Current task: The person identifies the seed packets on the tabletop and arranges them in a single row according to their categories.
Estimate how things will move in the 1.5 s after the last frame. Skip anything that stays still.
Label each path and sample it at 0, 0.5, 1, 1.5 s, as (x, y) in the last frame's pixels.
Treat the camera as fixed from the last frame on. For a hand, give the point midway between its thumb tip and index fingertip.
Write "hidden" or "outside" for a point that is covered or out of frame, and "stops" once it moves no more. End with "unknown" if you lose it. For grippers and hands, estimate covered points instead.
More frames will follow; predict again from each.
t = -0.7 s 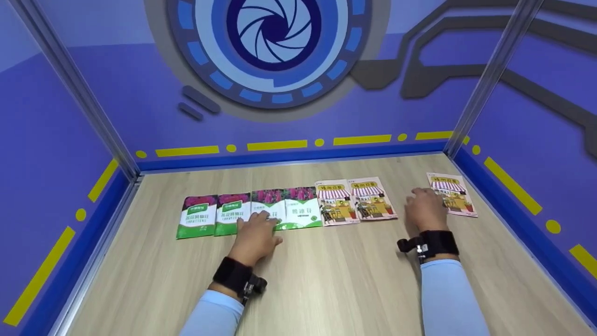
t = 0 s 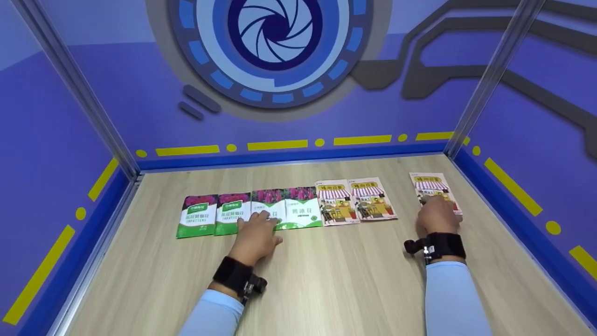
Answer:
pink seed packet with market stall picture: (435, 194) (411, 191) (404, 193) (403, 194)
right hand: (429, 209) (414, 208) (405, 209) (402, 210)

